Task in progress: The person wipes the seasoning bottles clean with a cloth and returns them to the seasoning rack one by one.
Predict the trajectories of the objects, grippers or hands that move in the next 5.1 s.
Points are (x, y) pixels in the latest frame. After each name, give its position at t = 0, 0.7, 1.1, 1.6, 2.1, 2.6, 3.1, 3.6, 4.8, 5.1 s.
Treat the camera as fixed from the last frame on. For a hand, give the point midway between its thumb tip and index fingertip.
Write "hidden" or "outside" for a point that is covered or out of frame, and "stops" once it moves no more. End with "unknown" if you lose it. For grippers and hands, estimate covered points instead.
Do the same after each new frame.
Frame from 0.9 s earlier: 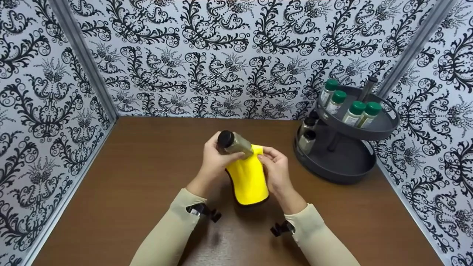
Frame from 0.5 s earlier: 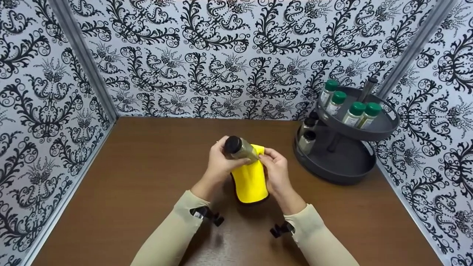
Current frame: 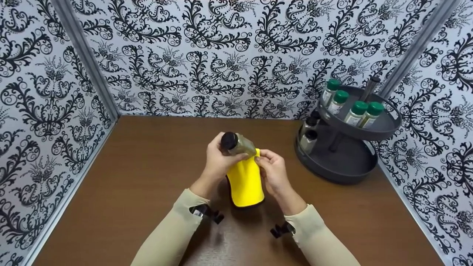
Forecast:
glass spice bottle with black cap: (239, 144) (243, 148) (244, 149) (241, 146) (238, 144) (241, 147) (243, 149) (239, 145) (223, 142) (223, 142)
yellow cloth with black edging: (245, 180) (257, 175) (257, 179) (250, 182) (248, 181) (251, 177) (242, 185) (247, 177) (252, 186) (264, 181)
left hand: (245, 148) (249, 151) (250, 151) (247, 150) (245, 147) (247, 151) (249, 153) (246, 151) (228, 144) (229, 145)
right hand: (255, 157) (263, 152) (258, 156) (254, 157) (255, 157) (262, 153) (252, 159) (260, 154) (267, 172) (279, 170)

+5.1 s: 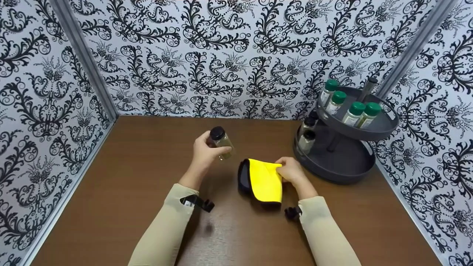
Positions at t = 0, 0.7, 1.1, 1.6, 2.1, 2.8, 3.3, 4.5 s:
glass spice bottle with black cap: (222, 142) (229, 146) (233, 148) (240, 148) (257, 141) (300, 131) (312, 137) (315, 148)
left hand: (228, 145) (234, 150) (239, 153) (247, 153) (263, 145) (302, 138) (316, 144) (315, 152)
right hand: (277, 171) (272, 167) (304, 152) (316, 163) (313, 168) (316, 169) stops

